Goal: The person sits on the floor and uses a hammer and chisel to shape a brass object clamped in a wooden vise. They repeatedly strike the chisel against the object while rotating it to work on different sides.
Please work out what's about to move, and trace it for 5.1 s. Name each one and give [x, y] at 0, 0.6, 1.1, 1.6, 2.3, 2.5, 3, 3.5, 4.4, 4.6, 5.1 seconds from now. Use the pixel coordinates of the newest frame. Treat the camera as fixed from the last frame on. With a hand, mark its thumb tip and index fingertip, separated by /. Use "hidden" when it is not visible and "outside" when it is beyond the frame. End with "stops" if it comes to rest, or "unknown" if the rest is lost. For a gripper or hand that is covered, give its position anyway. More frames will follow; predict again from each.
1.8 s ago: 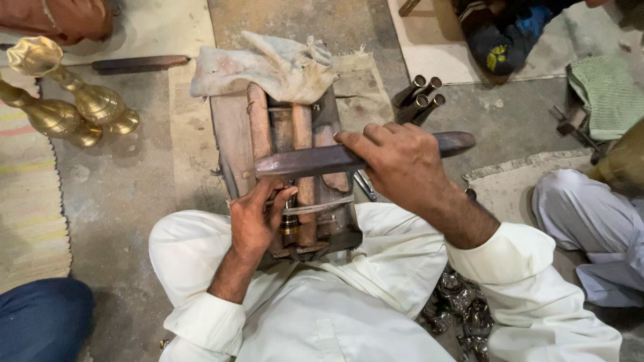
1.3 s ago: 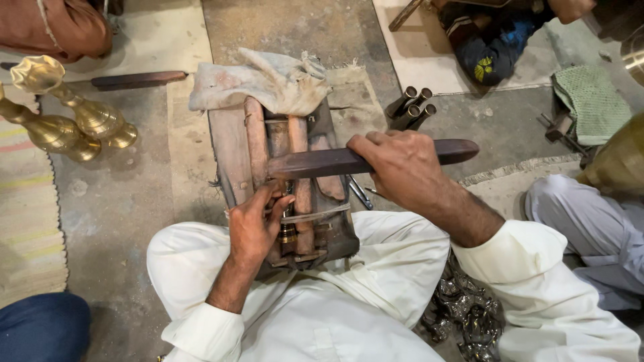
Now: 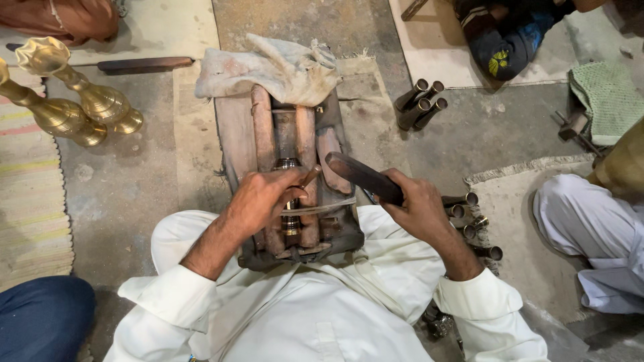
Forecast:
dark wooden mallet stick: [382, 186] [388, 168] [372, 144] [358, 134] [357, 147] [362, 153] [343, 156] [345, 156] [312, 160] [347, 181] [365, 205]
small chisel: [305, 181] [300, 184] [283, 185] [276, 184] [263, 182] [270, 185] [267, 181] [264, 178] [241, 183] [242, 181] [258, 175]
left hand: [301, 194]/[304, 173] [298, 193]/[299, 176] [291, 189]/[283, 175] [287, 191]/[273, 184] [278, 187]/[264, 179] [284, 190]/[271, 182] [286, 191]/[272, 188] [280, 183]/[266, 177] [257, 194]/[249, 177] [255, 193]/[248, 176] [275, 186]/[265, 171]
right hand: [380, 202]/[382, 179] [394, 178]/[386, 150] [377, 146]/[361, 134] [359, 133]/[339, 124] [363, 160]/[346, 134] [369, 166]/[351, 140] [349, 153]/[329, 139] [343, 174]/[342, 150] [298, 175]/[314, 163] [327, 189]/[342, 195] [351, 212]/[346, 203]

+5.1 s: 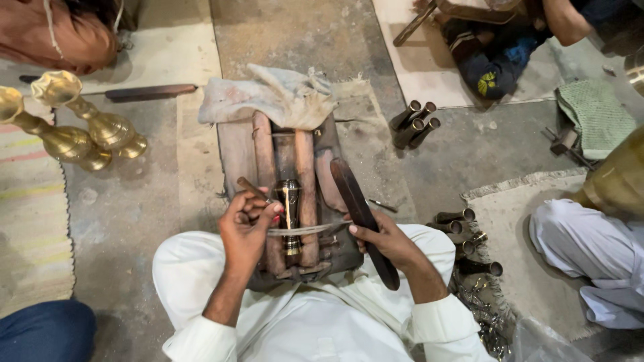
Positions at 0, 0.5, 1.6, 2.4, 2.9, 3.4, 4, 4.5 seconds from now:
dark wooden mallet stick: [364, 222] [344, 194] [375, 171] [388, 201] [390, 201] [385, 177] [378, 192] [392, 208]
small chisel: [259, 195] [267, 207] [287, 193] [283, 187] [310, 199] [299, 197] [288, 191] [317, 201]
left hand: [275, 205]/[266, 192] [283, 208]/[267, 204] [296, 207]/[289, 192] [293, 199]/[284, 183] [301, 210]/[307, 196] [299, 209]/[299, 189] [296, 204]/[294, 181] [300, 207]/[319, 193]
right hand: [351, 230]/[345, 221] [343, 206]/[339, 177] [380, 178]/[365, 152] [389, 215]/[383, 195] [394, 205]/[395, 184] [390, 189]/[380, 161] [376, 207]/[373, 183] [396, 218]/[395, 194]

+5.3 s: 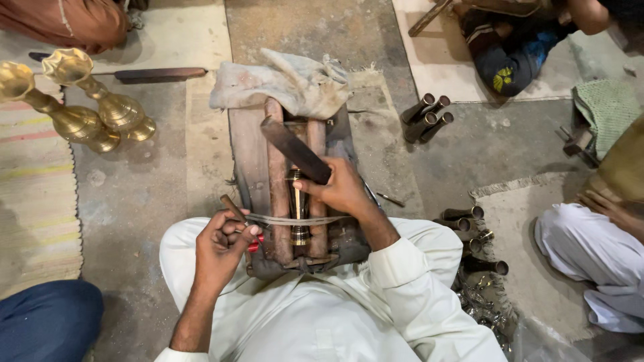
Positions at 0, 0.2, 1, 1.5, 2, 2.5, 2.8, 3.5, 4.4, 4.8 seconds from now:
dark wooden mallet stick: [314, 169] [320, 167] [314, 172] [379, 202] [399, 191] [417, 188] [400, 198] [341, 227] [341, 222] [347, 227]
small chisel: [240, 215] [245, 208] [248, 214] [306, 164] [327, 173] [323, 177] [252, 162] [288, 224] [284, 210] [263, 197]
left hand: [253, 230]/[248, 214] [257, 224]/[251, 207] [259, 229]/[255, 210] [307, 183]/[309, 157] [319, 187]/[323, 169] [305, 187]/[317, 176] [269, 172]/[261, 163] [300, 231]/[293, 219] [298, 223]/[293, 212] [279, 214]/[274, 195]
right hand: [294, 185]/[296, 166] [302, 187]/[300, 171] [299, 189]/[304, 176] [370, 208]/[363, 193] [402, 206]/[403, 175] [408, 194]/[419, 165] [381, 209]/[393, 196] [326, 233]/[330, 220] [327, 229]/[329, 221] [332, 232]/[335, 230]

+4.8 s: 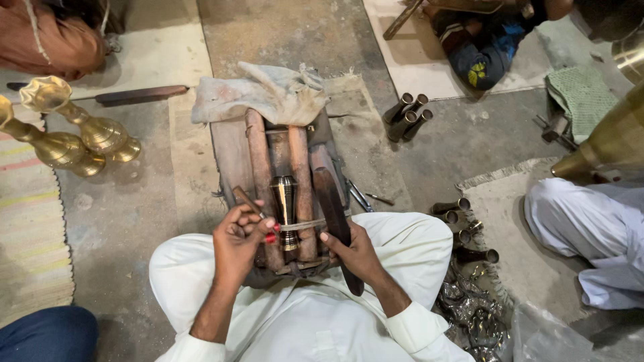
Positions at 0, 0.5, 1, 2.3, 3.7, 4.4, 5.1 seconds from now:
dark wooden mallet stick: [338, 229] [351, 206] [347, 173] [356, 182] [389, 178] [395, 202] [301, 189]
small chisel: [253, 207] [261, 193] hidden [269, 194] [305, 185] [319, 191] [247, 201]
left hand: [270, 222]/[263, 204] [277, 199]/[264, 189] [284, 202]/[274, 196] [284, 200]/[272, 193] [301, 199]/[300, 183] [307, 205]/[315, 188] [261, 218]/[255, 201]
right hand: [324, 235]/[327, 234] [340, 225]/[338, 201] [344, 167]/[326, 155] [349, 198]/[349, 172] [394, 192]/[382, 161] [392, 212]/[394, 187] [288, 206]/[300, 176]

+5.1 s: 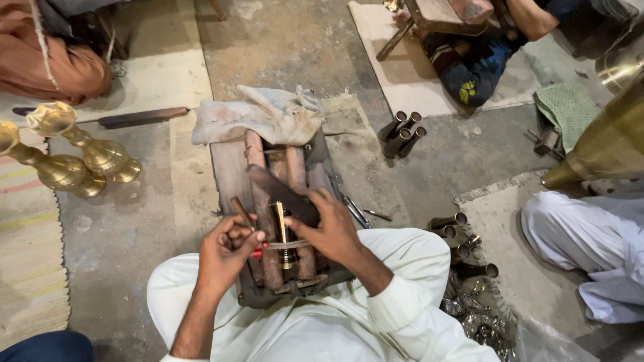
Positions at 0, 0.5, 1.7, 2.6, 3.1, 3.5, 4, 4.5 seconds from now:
dark wooden mallet stick: [300, 206] [286, 201] [372, 228] [389, 191] [373, 169] [342, 158] [335, 161] [314, 179]
small chisel: [247, 219] [245, 226] [306, 204] [306, 201] [290, 205] [274, 214] [265, 216] [279, 211]
left hand: [260, 236]/[255, 219] [259, 245]/[254, 225] [302, 219]/[302, 201] [297, 218]/[299, 200] [293, 215]/[288, 199] [285, 216]/[271, 210] [280, 218]/[264, 222] [285, 225]/[271, 226]
right hand: [287, 224]/[299, 194] [271, 218]/[282, 188] [358, 243]/[359, 224] [390, 201]/[380, 171] [377, 183]/[365, 149] [349, 161]/[326, 143] [319, 169]/[295, 150] [320, 179]/[290, 159]

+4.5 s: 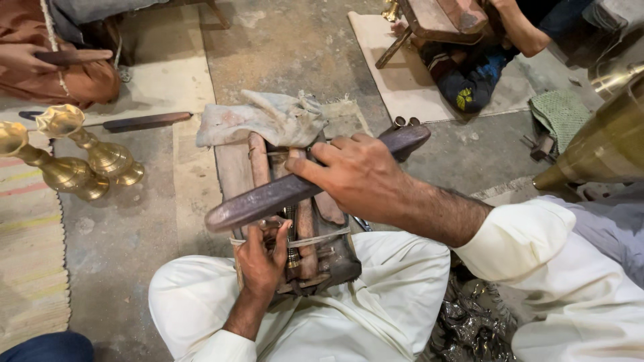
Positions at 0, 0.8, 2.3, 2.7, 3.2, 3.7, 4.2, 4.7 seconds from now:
dark wooden mallet stick: [317, 178] [367, 223] [376, 234] [390, 225] [381, 183] [368, 164] [358, 170] [352, 172]
small chisel: [282, 212] [306, 203] [321, 201] [323, 206] [296, 200] [276, 205] [278, 210] [274, 210]
left hand: [287, 226]/[273, 227] [302, 218]/[305, 196] [310, 216]/[317, 198] [308, 217]/[316, 200] [295, 211]/[291, 193] [289, 211]/[275, 204] [289, 217]/[272, 214] [286, 213]/[271, 211]
right hand: [323, 179]/[295, 159] [356, 240]/[352, 217] [365, 247]/[374, 231] [382, 232]/[394, 206] [385, 195]/[373, 163] [364, 161]/[343, 149] [349, 173]/[331, 163] [360, 172]/[346, 152]

